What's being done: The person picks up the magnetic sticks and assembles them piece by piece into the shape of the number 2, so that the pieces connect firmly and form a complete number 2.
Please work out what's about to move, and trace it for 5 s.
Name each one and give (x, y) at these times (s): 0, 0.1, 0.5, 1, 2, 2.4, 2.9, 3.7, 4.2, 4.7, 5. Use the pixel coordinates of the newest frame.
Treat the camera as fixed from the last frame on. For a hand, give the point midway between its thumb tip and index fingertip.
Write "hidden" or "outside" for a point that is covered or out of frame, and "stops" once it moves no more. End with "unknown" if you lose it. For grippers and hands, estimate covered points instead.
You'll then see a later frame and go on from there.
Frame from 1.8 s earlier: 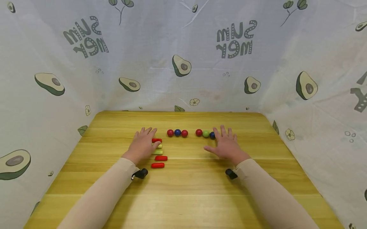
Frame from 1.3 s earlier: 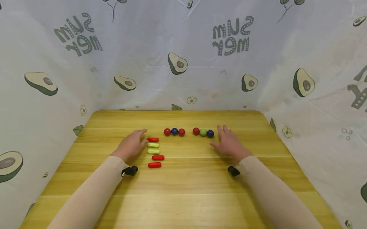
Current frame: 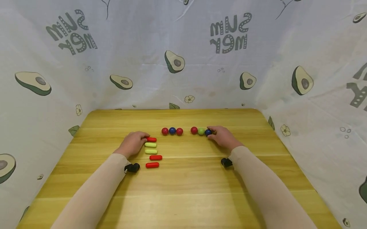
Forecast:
red magnetic stick: (151, 139) (152, 139) (151, 139) (151, 136) (171, 138) (179, 138) (185, 140) (193, 142) stops
blue magnetic ball: (208, 132) (208, 132) (211, 134) (212, 135) (209, 138) (208, 139) (204, 140) stops
left hand: (154, 138) (154, 138) (154, 139) (155, 137) (175, 140) (182, 140) (189, 141) (197, 142) stops
right hand: (214, 132) (214, 132) (217, 134) (218, 136) (215, 139) (213, 140) (210, 141) stops

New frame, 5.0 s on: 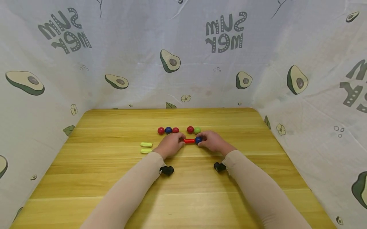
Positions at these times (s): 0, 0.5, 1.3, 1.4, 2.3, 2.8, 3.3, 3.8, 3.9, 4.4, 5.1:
red magnetic ball: (161, 131) (161, 131) (161, 131) (161, 131) (160, 131) (159, 134) (164, 138) (169, 139) (170, 139) (176, 141) (181, 141)
left hand: (192, 141) (188, 140) (169, 130) (168, 130) (168, 130) (167, 135) (172, 138) (177, 140) (178, 140) (184, 142) (189, 141)

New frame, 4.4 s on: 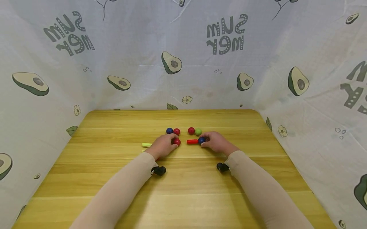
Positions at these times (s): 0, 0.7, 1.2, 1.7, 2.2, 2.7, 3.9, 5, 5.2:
yellow-green magnetic stick: (147, 145) (147, 145) (147, 145) (147, 145) (147, 145) (147, 145) (150, 145) (155, 142) (159, 143)
left hand: (185, 142) (190, 142) (190, 142) (191, 142) (190, 141) (186, 139) (155, 145) (161, 143) (165, 145)

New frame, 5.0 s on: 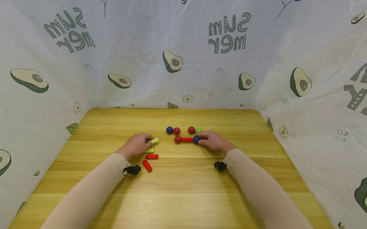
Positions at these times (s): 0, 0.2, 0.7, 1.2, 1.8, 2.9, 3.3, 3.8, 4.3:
yellow-green magnetic stick: (154, 141) (158, 142) (170, 145) (182, 145) (188, 145) (191, 145) stops
left hand: (159, 143) (163, 145) (176, 147) (187, 148) (195, 147) (197, 147) (198, 148) (201, 149) (201, 149)

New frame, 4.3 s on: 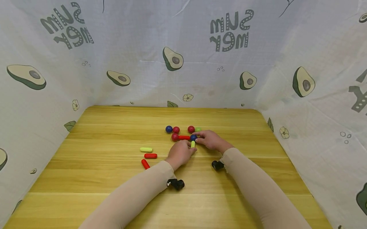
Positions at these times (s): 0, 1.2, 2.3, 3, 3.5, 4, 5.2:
blue magnetic ball: (169, 129) (169, 129) (169, 129) (166, 131) (164, 135) (171, 142) (190, 154)
left hand: (201, 148) (190, 134) (178, 129) (174, 130) (172, 135) (179, 144) (198, 155)

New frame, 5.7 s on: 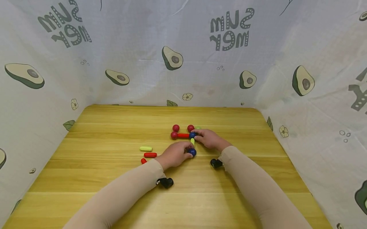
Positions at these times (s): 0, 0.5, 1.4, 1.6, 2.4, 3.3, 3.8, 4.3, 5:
left hand: (200, 153) (201, 154) (201, 153) (201, 153) (200, 153) (186, 146) (158, 144) (150, 148) (150, 148)
right hand: (200, 135) (200, 135) (200, 134) (200, 135) (204, 144) (201, 150) stops

